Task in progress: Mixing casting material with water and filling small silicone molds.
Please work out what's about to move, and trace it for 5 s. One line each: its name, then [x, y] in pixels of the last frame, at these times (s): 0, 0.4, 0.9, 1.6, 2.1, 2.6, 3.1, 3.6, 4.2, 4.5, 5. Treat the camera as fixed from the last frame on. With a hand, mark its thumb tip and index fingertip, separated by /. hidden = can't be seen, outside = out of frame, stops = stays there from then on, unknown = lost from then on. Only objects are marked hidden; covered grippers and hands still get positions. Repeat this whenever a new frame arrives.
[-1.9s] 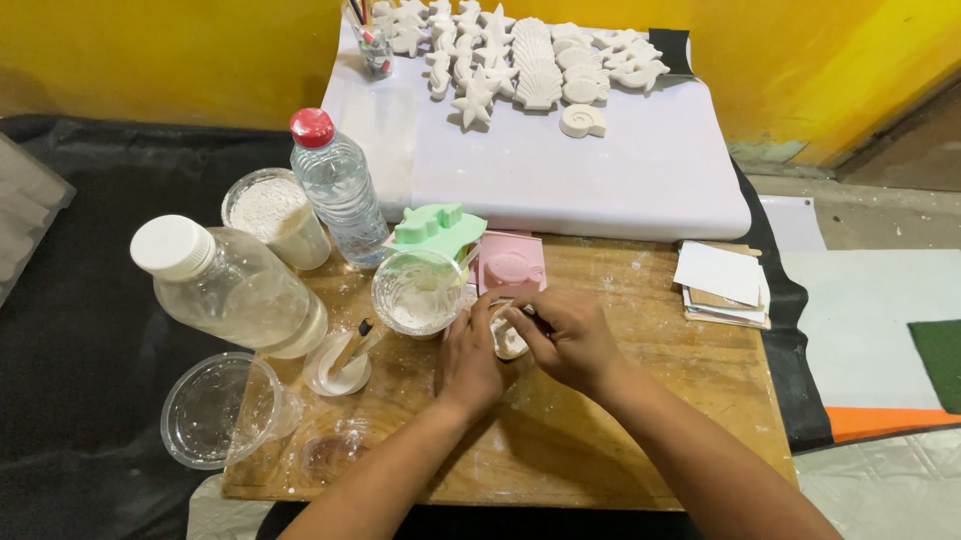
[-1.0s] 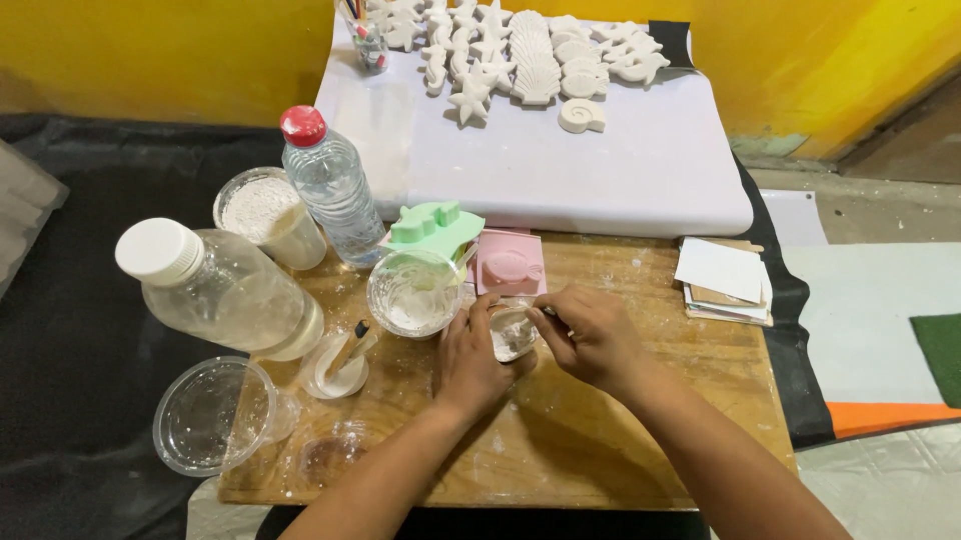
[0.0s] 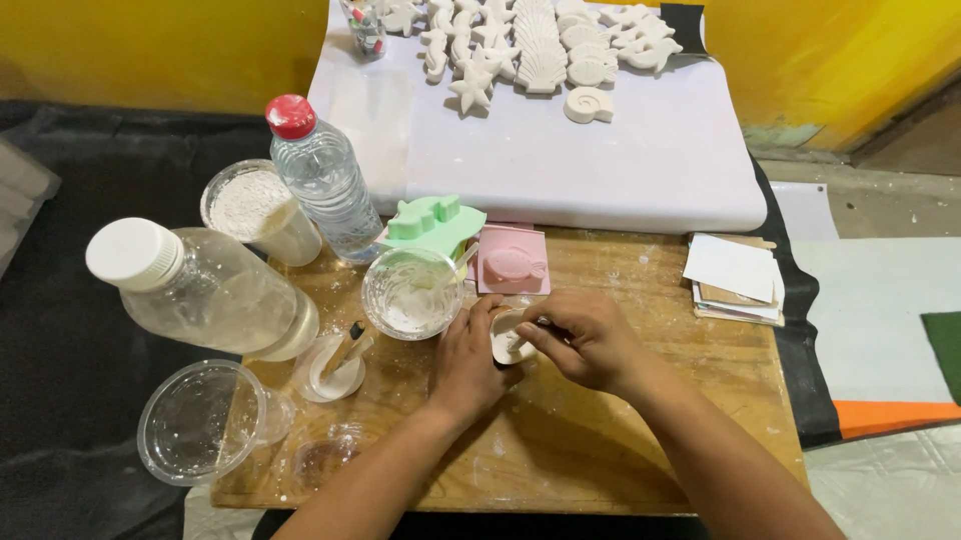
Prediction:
thin stirring tool with dark handle: [532, 328] [528, 322] [535, 312] [530, 315] [532, 328] [519, 329] [525, 311] [538, 307] [537, 310] [533, 326] [540, 319]
right hand: [523, 325]/[516, 325] [520, 320]/[518, 316] [535, 310]/[529, 310] [528, 310]/[526, 310] [523, 328]/[523, 330] [504, 334]/[501, 334] [521, 310]/[517, 308] [535, 307]/[529, 306] [534, 308]/[528, 307] [521, 325]/[515, 326] [532, 317]/[526, 316]

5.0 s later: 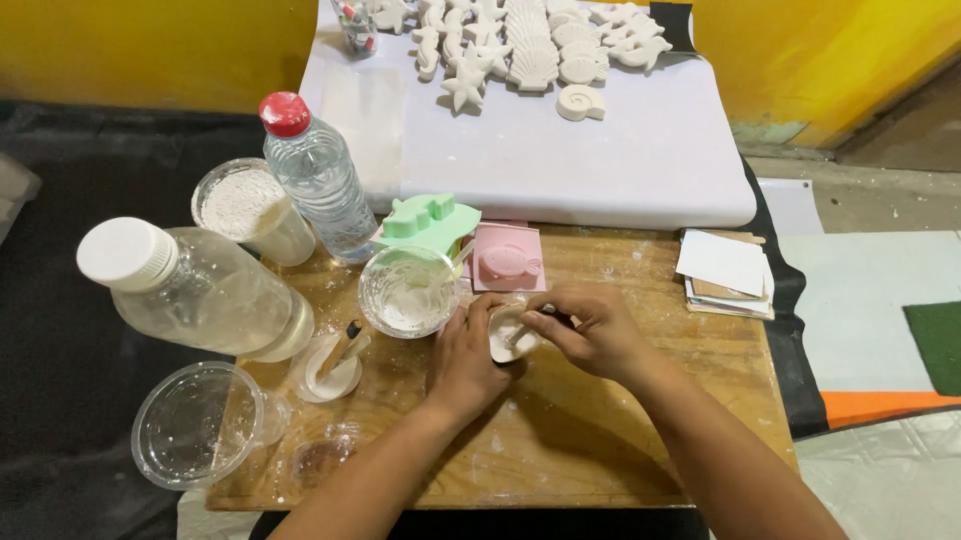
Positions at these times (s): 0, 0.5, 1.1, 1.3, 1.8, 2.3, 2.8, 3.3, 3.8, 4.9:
thin stirring tool with dark handle: [538, 315] [541, 323] [541, 316] [532, 326] [519, 314] [534, 316] [516, 339] [535, 320] [519, 318] [550, 315]
right hand: [530, 312]/[524, 312] [536, 315]/[529, 318] [534, 312]/[532, 312] [522, 326]/[518, 326] [511, 312]/[509, 310] [530, 319]/[526, 317] [502, 341]/[495, 339] [536, 322]/[528, 319] [503, 320]/[502, 320] [552, 313]/[547, 306]

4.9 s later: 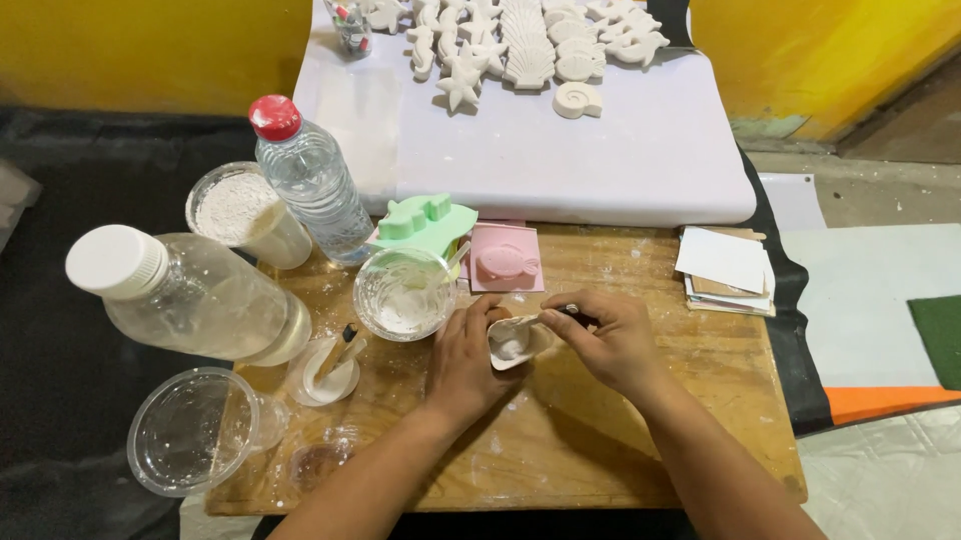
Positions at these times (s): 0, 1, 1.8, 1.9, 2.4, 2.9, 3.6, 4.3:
small flexible mixing cup: [514, 341] [510, 341] [500, 345] [500, 345] [500, 342] stops
thin stirring tool with dark handle: [547, 315] [534, 335] [540, 352] [536, 350] [527, 365] [526, 332] [525, 349] [512, 347]
left hand: [526, 370]/[498, 301] [519, 379]/[502, 310] [520, 361]/[478, 289] [517, 359]/[476, 289] [518, 354]/[480, 303] [515, 360]/[475, 285] stops
right hand: [549, 313]/[543, 307] [531, 331]/[522, 331] [532, 355]/[529, 351] [532, 345]/[528, 346] [521, 368]/[524, 366] [521, 330]/[519, 331] [526, 344]/[514, 343] [510, 345]/[501, 348]

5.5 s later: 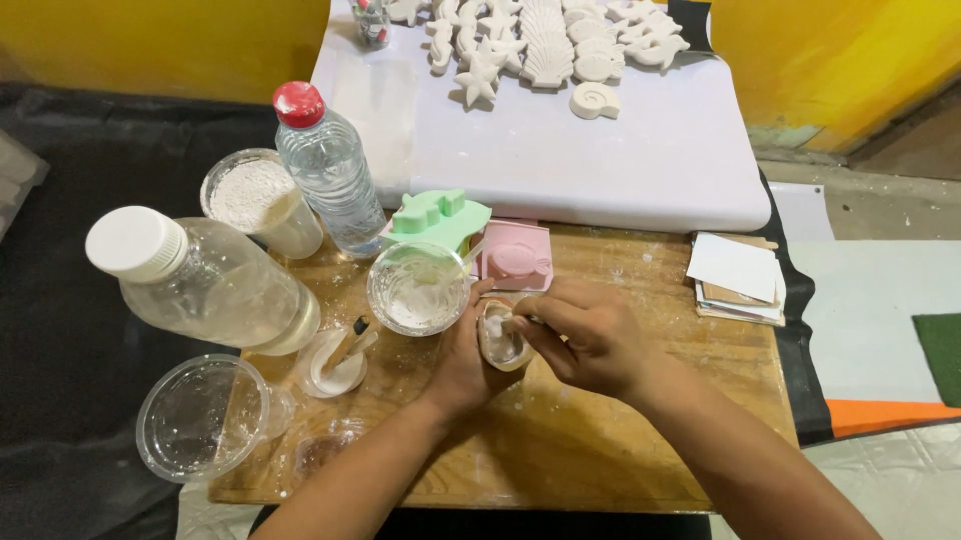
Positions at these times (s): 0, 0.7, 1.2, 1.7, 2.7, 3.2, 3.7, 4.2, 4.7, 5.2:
thin stirring tool with dark handle: [524, 321] [525, 317] [532, 328] [521, 340] [529, 332] [530, 317] [524, 343] [529, 329] [530, 338] [526, 337]
left hand: [529, 365]/[493, 281] [531, 365]/[497, 287] [534, 358]/[500, 285] [519, 366]/[490, 285] [529, 361]/[493, 282] [527, 365]/[494, 281] [524, 365]/[489, 282] [530, 368]/[494, 283] [530, 358]/[510, 302] [529, 360]/[513, 299]
right hand: [519, 318]/[513, 317] [522, 312]/[517, 313] [531, 328]/[523, 329] [515, 340]/[507, 343] [527, 326]/[519, 327] [529, 315]/[522, 313] [520, 340]/[512, 341] [531, 321]/[523, 325] [527, 335]/[531, 339] [522, 335]/[521, 339]

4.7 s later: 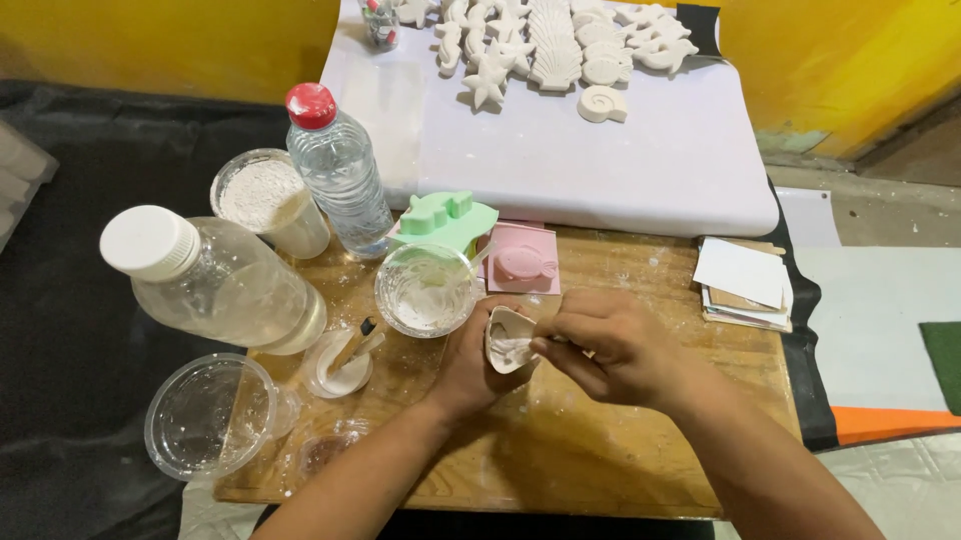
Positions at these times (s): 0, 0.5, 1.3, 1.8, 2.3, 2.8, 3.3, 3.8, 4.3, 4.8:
thin stirring tool with dark handle: [539, 342] [535, 341] [515, 330] [520, 337] [533, 335] [540, 337] [534, 338] [534, 330] [535, 323] [530, 315]
right hand: [536, 339]/[539, 343] [530, 339]/[529, 342] [503, 328]/[498, 329] [514, 338]/[507, 338] [530, 332]/[525, 335] [535, 334]/[531, 337] [531, 337]/[530, 338] [531, 328]/[529, 331] [532, 321]/[524, 323] [525, 312]/[519, 313]

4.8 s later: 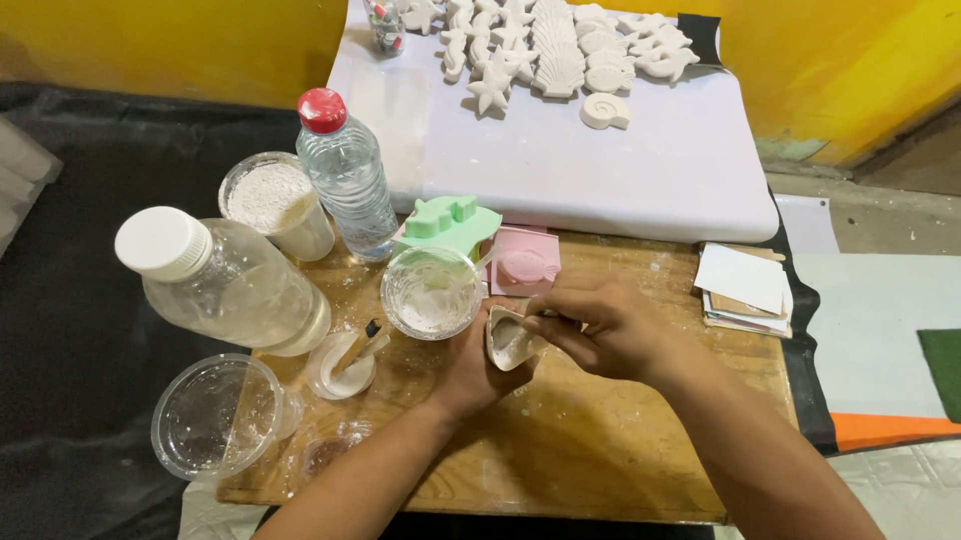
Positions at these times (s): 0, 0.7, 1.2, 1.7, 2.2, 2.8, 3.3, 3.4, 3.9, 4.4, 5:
thin stirring tool with dark handle: [535, 318] [519, 340] [518, 340] [527, 340] [528, 344] [537, 317] [542, 326] [534, 313] [532, 319] [522, 344] [526, 341]
left hand: [538, 360]/[521, 310] [523, 363]/[515, 307] [533, 361]/[518, 304] [518, 373]/[519, 324] [534, 375]/[520, 328] [536, 362]/[526, 308] [528, 375]/[521, 319] [539, 362]/[522, 313] [528, 365]/[518, 318] [532, 366]/[521, 323] [523, 377]/[520, 320]
right hand: [530, 315]/[524, 316] [513, 338]/[505, 338] [511, 338]/[501, 340] [525, 336]/[517, 339] [523, 343]/[521, 343] [533, 314]/[528, 317] [540, 320]/[532, 322] [534, 308]/[524, 312] [526, 317]/[524, 318] [517, 342]/[514, 345] [522, 338]/[519, 339]

